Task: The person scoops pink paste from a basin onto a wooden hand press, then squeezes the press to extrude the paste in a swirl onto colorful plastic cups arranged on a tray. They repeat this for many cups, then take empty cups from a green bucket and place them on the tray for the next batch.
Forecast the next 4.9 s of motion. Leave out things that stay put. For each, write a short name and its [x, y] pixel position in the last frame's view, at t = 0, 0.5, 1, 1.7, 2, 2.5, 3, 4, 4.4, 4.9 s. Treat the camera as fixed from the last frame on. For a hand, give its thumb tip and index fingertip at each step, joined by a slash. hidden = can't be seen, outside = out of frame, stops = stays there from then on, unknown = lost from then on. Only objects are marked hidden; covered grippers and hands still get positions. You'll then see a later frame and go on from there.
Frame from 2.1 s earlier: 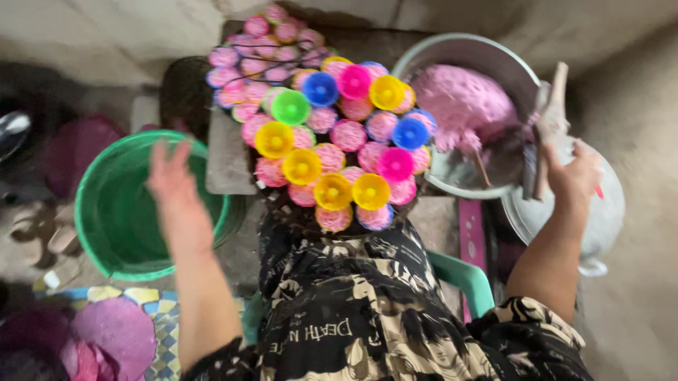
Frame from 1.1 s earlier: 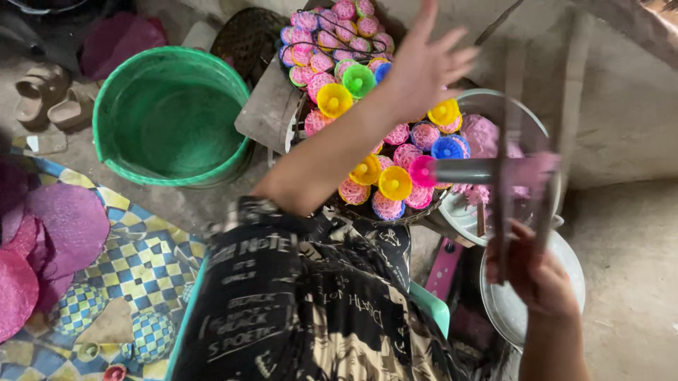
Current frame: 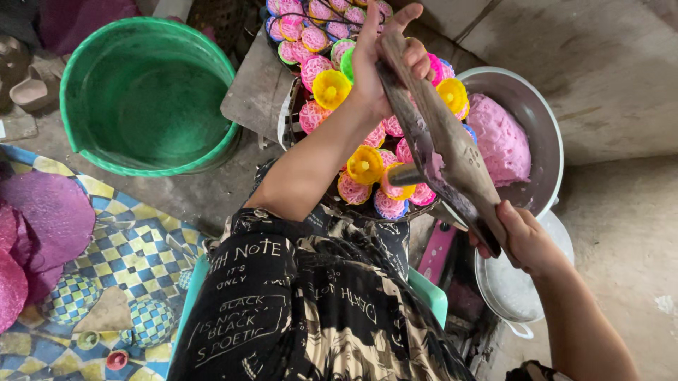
wooden press half with metal barrel: [424, 162] [428, 172] [437, 179] [494, 203] [506, 213] [516, 161] [522, 93] [497, 93] [475, 114] [512, 169]
wooden press half with white plunger: [456, 148] [456, 169] [460, 176] [568, 202] [564, 256] [654, 259] [592, 161] [560, 155] [518, 184] [483, 180]
wooden spatula: [481, 206] [481, 206] [481, 206] [481, 206] [481, 206] [481, 206] [459, 195] [473, 184] [480, 179] [602, 203]
left hand: [367, 9]/[420, 11] [375, 29]/[421, 43] [383, 24]/[441, 41] [489, 199]/[487, 190] [477, 218]/[477, 210] [518, 184]/[534, 171] [538, 133]/[555, 109] [511, 138]/[529, 111] [491, 156]/[505, 138] [510, 162]/[511, 151]
right hand: [503, 200]/[477, 236] [501, 220]/[487, 249] [504, 232]/[483, 243] [554, 191]/[597, 180] [585, 228]/[653, 206] outside [456, 207]/[461, 197] [441, 164]/[446, 152] [489, 199]/[487, 193] [642, 235]/[615, 225]

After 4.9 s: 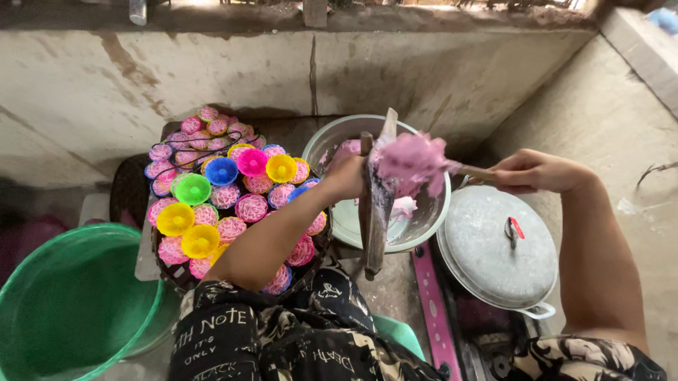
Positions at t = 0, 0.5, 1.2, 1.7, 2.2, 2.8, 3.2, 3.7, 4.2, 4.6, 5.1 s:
wooden press half with metal barrel: [380, 185] [370, 173] [362, 173] [377, 179] [358, 172] [365, 179] [366, 162] [369, 159] [370, 157] [355, 150] [372, 157]
wooden press half with white plunger: [366, 206] [376, 221] [362, 211] [359, 207] [360, 210] [355, 209] [382, 207] [385, 196] [384, 193] [367, 192] [361, 183]
wooden spatula: [461, 169] [471, 138] [511, 133] [446, 155] [476, 155] [439, 159] [421, 156] [426, 165] [425, 159] [432, 156] [428, 168]
left hand: [373, 181]/[371, 173] [371, 173]/[371, 162] [359, 167]/[354, 156] [362, 172]/[363, 160] [356, 162]/[353, 154] [361, 171]/[359, 159] [353, 150]/[354, 147] [358, 148]/[355, 140] [362, 147]/[362, 138] [353, 144]/[352, 133] [364, 146]/[361, 139]
right hand: [496, 177]/[480, 180] [487, 145]/[478, 127] [493, 141]/[504, 136] [422, 165]/[430, 154] [468, 165]/[487, 151] [418, 163]/[413, 155] [433, 159]/[432, 158] [423, 172]/[436, 167] [423, 166]/[436, 163] [427, 172]/[438, 167] [438, 175]/[448, 169]

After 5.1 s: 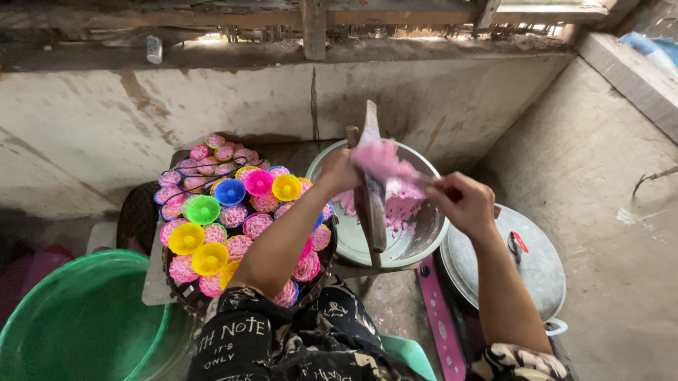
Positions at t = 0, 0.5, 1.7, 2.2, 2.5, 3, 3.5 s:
wooden press half with metal barrel: [372, 177] [298, 138] [372, 174] [265, 140] [208, 169] [224, 255] [239, 252]
wooden press half with white plunger: [362, 201] [362, 211] [390, 145] [316, 142] [328, 208] [316, 201] [266, 234]
wooden spatula: [424, 182] [410, 196] [415, 212] [413, 214] hidden hidden hidden
left hand: [363, 166]/[360, 160] [319, 162]/[324, 151] [379, 169]/[376, 152] [278, 136]/[284, 128] [262, 184]/[258, 165] [234, 279]/[231, 238] [245, 286]/[235, 267]
right hand: [434, 189]/[443, 184] [421, 207]/[425, 203] [421, 222]/[421, 223] [416, 218]/[426, 217] [385, 224]/[359, 207] [317, 266]/[337, 179] [286, 311]/[270, 258]

